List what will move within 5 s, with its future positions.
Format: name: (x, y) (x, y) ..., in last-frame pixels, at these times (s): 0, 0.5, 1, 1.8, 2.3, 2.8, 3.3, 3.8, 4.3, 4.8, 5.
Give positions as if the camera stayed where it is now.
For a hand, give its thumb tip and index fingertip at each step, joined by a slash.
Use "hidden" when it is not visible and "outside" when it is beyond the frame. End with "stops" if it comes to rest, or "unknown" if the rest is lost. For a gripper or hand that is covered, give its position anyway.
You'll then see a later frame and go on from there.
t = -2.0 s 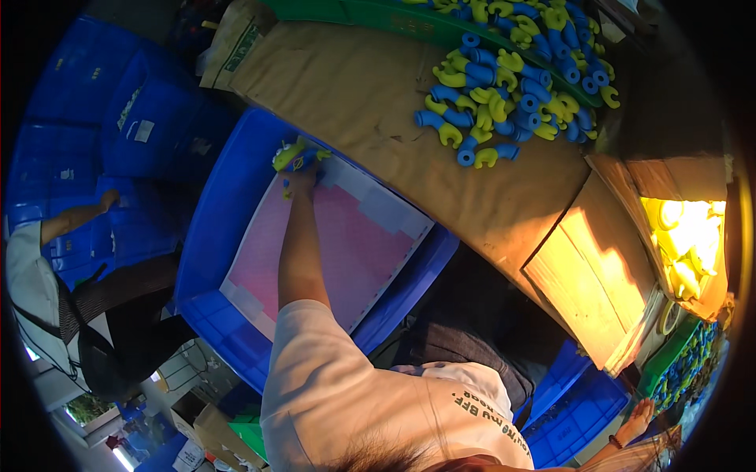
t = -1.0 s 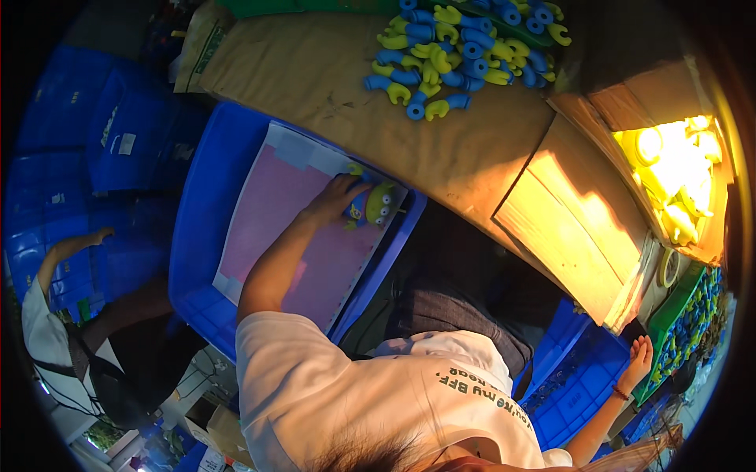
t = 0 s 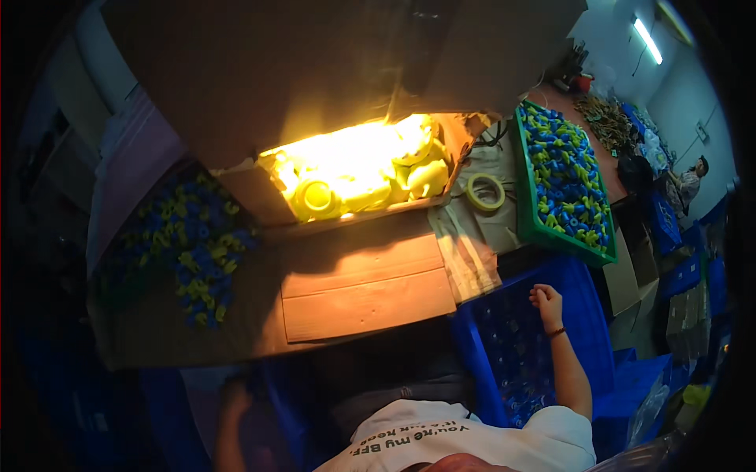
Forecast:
blue toy body shell with purple collar: hidden hidden hidden hidden hidden hidden hidden hidden (509, 374) (436, 269) (379, 291)
left hand: (248, 391)/(244, 378) (322, 333)/(324, 316) (463, 210)/(464, 175) (403, 305)/(408, 284) (404, 308)/(411, 291) (415, 303)/(424, 282) (478, 165)/(460, 125) (463, 258)/(478, 225) (475, 182)/(471, 139) (403, 307)/(381, 251) (385, 325)/(363, 265)
right hand: (539, 291)/(534, 288) (534, 322)/(531, 319) (519, 348)/(516, 346) (497, 371)/(498, 365) (488, 328)/(493, 317) (463, 399)/(484, 380) (466, 393)/(489, 376) (469, 392)/(489, 372) (500, 393)/(522, 367) (452, 301)/(450, 249) (387, 309)/(354, 272)

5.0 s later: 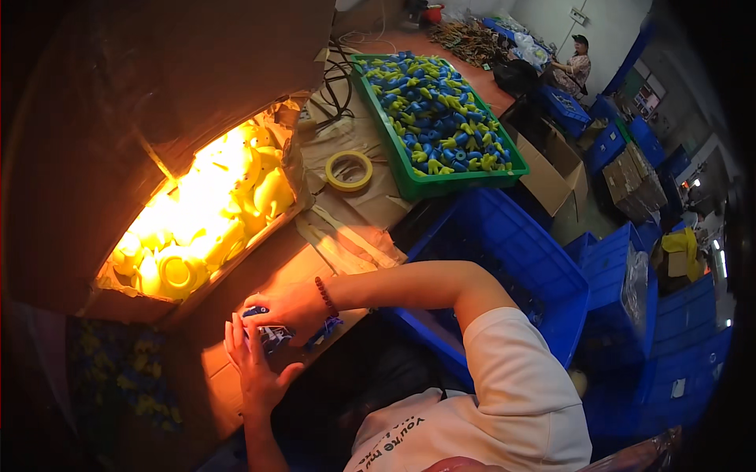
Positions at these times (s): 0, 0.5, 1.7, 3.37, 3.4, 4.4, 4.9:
left hand: (303, 361)/(248, 318) (298, 356)/(262, 309) (303, 357)/(267, 298) (288, 322)/(287, 319) stops
right hand: (298, 343)/(245, 327) (308, 153)/(295, 121) (327, 332)/(295, 320) (300, 317)/(297, 313) (299, 317)/(296, 313) (299, 309)/(291, 307) (302, 314)/(299, 311)

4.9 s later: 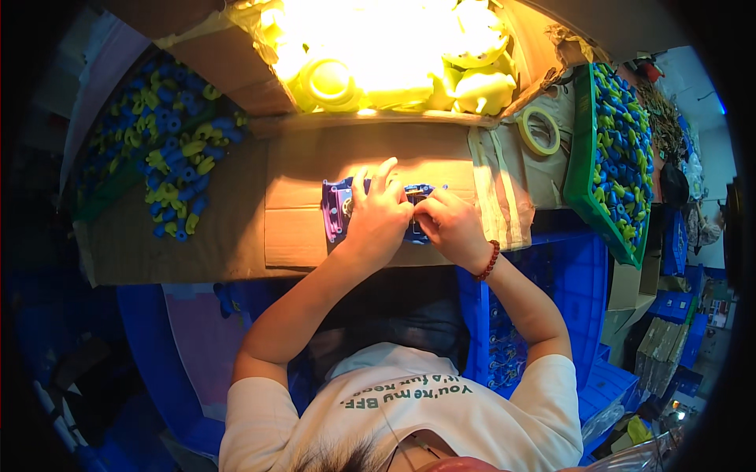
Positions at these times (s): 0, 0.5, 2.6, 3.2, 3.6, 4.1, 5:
blue toy body shell with purple collar: (387, 212) (391, 211) (404, 214) stops
bunch of blue and green toy arms: hidden hidden hidden hidden (632, 184) (636, 169) (661, 159)
left hand: (403, 216)/(400, 214) (358, 245)/(375, 172) (208, 216)/(198, 199) (373, 182)/(383, 152) (635, 176)/(618, 148) (642, 165)/(621, 140) (659, 170)/(654, 145)
right hand: (418, 218)/(419, 214) (433, 248)/(426, 185) (599, 177)/(601, 169) (655, 179)/(658, 181) (637, 172)/(636, 180) (643, 165)/(637, 166) (662, 166)/(657, 155)

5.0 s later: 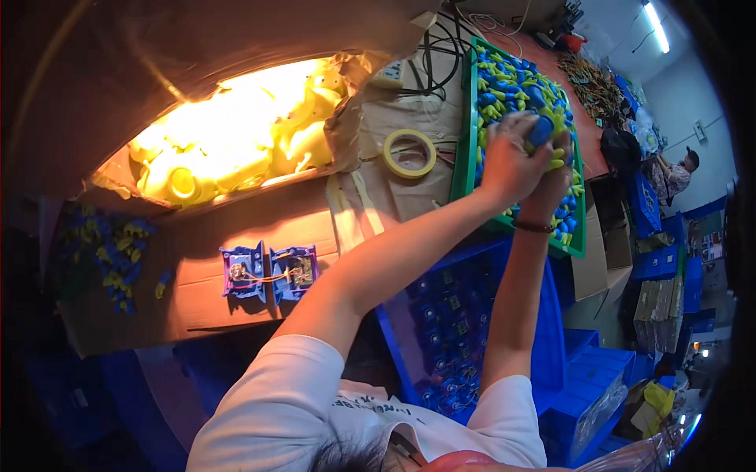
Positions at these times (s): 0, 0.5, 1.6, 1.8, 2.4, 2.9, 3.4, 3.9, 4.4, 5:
bunch of blue and green toy arms: (545, 132) (381, 170) (359, 204) stops
blue toy arm with curled green hand: (164, 283) (164, 283) (164, 283) (164, 283) (164, 283) (164, 283) (178, 278) (190, 316) (250, 312) (248, 307)
blue toy arm with open green hand: hidden hidden hidden hidden hidden (399, 166) (269, 229) (258, 230) (232, 241) (228, 248)
left hand: (546, 146)/(535, 120) (374, 181)/(366, 169) (309, 197)/(317, 177) (276, 246)/(286, 224) (233, 255)/(239, 233) (197, 247)/(197, 229) (183, 282)/(173, 269) (198, 308)/(199, 297) (251, 308)/(265, 299) (249, 300)/(267, 305)
right hand: (557, 139)/(551, 129) (394, 172)/(402, 164) (431, 178)/(425, 168) (395, 125)/(393, 119) (369, 138)/(373, 128) (421, 159)/(417, 143) (290, 223)/(292, 212) (282, 221)/(270, 215) (256, 238)/(237, 230) (260, 241)/(230, 238)

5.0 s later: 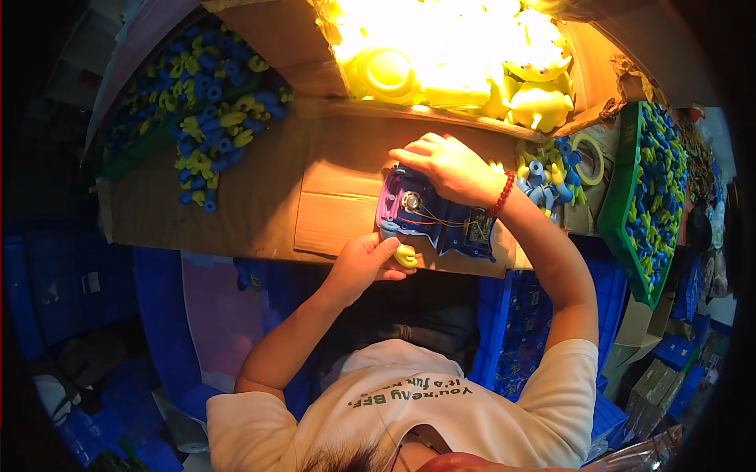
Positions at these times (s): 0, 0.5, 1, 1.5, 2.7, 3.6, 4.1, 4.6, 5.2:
blue toy arm with open green hand: (403, 170) (411, 166) (420, 162) stops
yellow-green alien toy head: hidden hidden hidden hidden (469, 71) (371, 252) (350, 188) (369, 190) (373, 190)
left hand: (394, 238)/(407, 248) (394, 231)/(405, 246) (380, 231)/(379, 232) (397, 226)/(384, 210) (436, 124)/(412, 82) (380, 293)/(383, 200) (360, 212)/(351, 155) (383, 201)/(376, 162) (384, 205)/(383, 164)
right hand: (428, 175)/(394, 157) (427, 174)/(389, 157) (433, 162)/(402, 138) (432, 192)/(401, 174) (477, 93)/(486, 82) (413, 265)/(401, 259) (436, 252)/(434, 179) (436, 255)/(430, 191) (435, 255)/(428, 191)

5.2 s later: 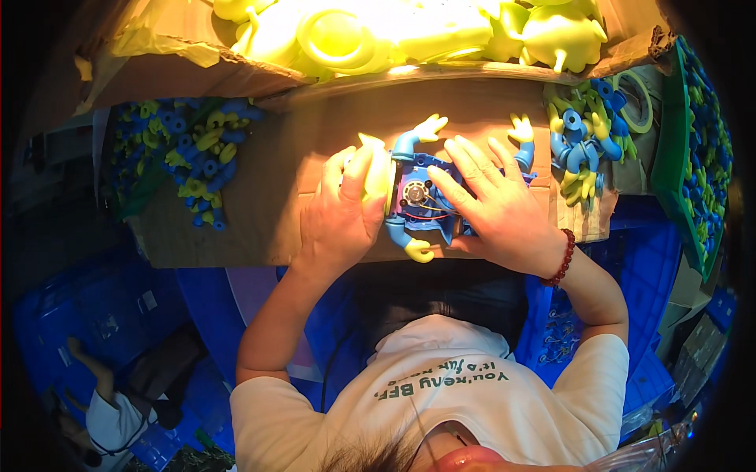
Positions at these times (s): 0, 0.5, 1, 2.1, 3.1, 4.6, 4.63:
blue toy body shell with purple collar: (449, 195) (453, 204) (462, 205) (461, 212) (425, 202) (426, 188) (424, 189)
yellow-green alien toy head: (370, 179) (365, 184) (359, 189) (359, 189) (369, 190) (392, 170) (392, 171)
left hand: (385, 196)/(371, 149) (387, 197)/(367, 147) (433, 221)/(441, 208) (443, 210)/(444, 200) (352, 180)/(363, 150) (410, 221)/(386, 131) (411, 224)/(388, 133)
right hand: (459, 241)/(434, 172) (466, 257)/(432, 185) (499, 258)/(531, 181) (452, 264)/(507, 172) (443, 248)/(409, 181) (444, 230)/(403, 169) (442, 232)/(403, 172)

